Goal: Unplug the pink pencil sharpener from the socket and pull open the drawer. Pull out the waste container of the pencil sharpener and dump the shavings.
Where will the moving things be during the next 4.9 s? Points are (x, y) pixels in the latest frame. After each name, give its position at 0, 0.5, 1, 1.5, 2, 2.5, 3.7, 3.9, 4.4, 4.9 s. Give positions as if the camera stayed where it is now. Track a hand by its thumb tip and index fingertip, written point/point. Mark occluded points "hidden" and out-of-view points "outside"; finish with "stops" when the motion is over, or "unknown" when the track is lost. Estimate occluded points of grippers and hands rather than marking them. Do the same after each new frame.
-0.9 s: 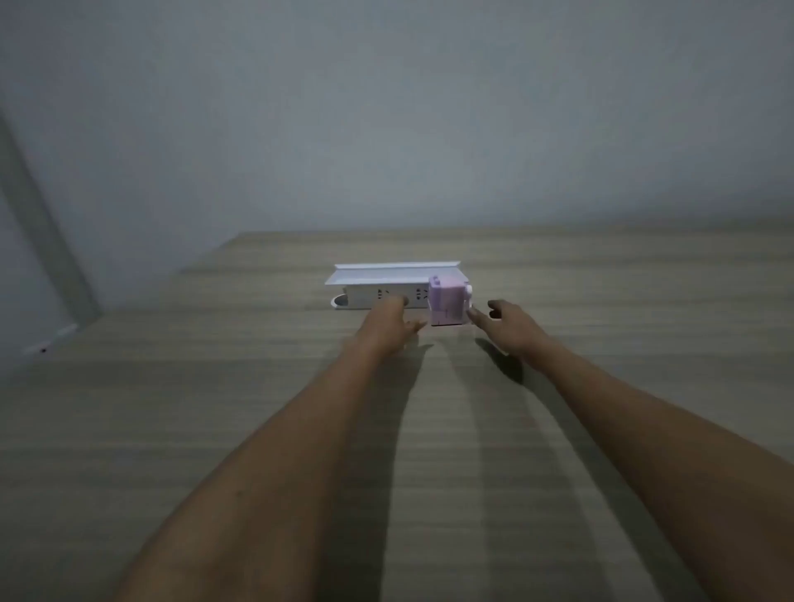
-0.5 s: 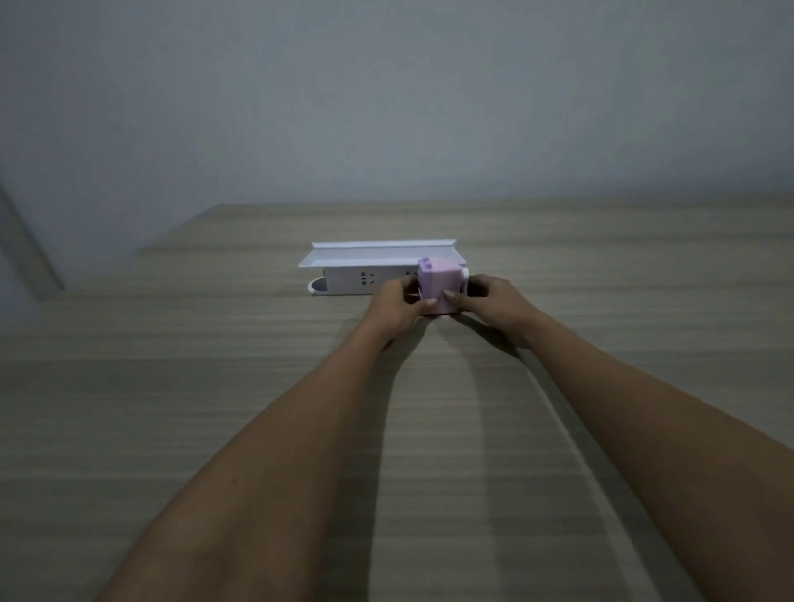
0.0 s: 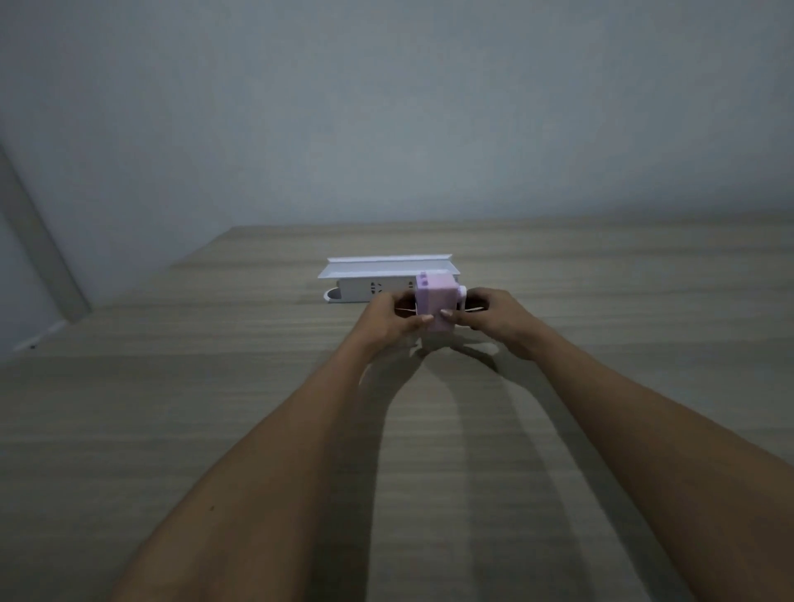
pink pencil sharpener: (438, 300) (436, 381) (438, 441) (440, 445) (449, 517) stops
translucent pink shavings container: hidden hidden hidden (358, 440) (382, 359) (671, 361) outside outside outside outside
left hand: (427, 323)/(425, 300) (418, 409)/(416, 370) (418, 473)/(404, 418) (342, 466)/(331, 410) (363, 388)/(348, 332) (652, 387)/(590, 306) outside outside outside outside
right hand: (445, 318)/(450, 308) (451, 400)/(448, 366) (449, 460)/(449, 422) (456, 469)/(457, 410) (450, 398)/(461, 324) (740, 414)/(702, 335) unknown

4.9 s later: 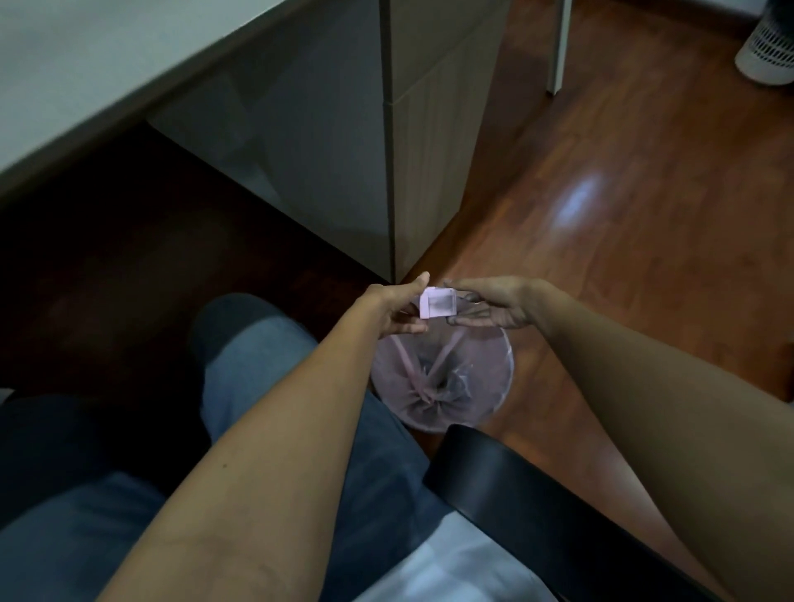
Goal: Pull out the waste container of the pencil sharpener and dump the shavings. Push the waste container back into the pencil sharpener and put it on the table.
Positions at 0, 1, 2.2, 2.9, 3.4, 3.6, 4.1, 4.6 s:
translucent pink shavings container: (438, 302) (430, 226) hidden hidden outside outside outside hidden
left hand: (434, 278)/(425, 303) (425, 255)/(413, 222) unknown
right hand: (439, 286)/(447, 301) (443, 256)/(441, 216) outside unknown

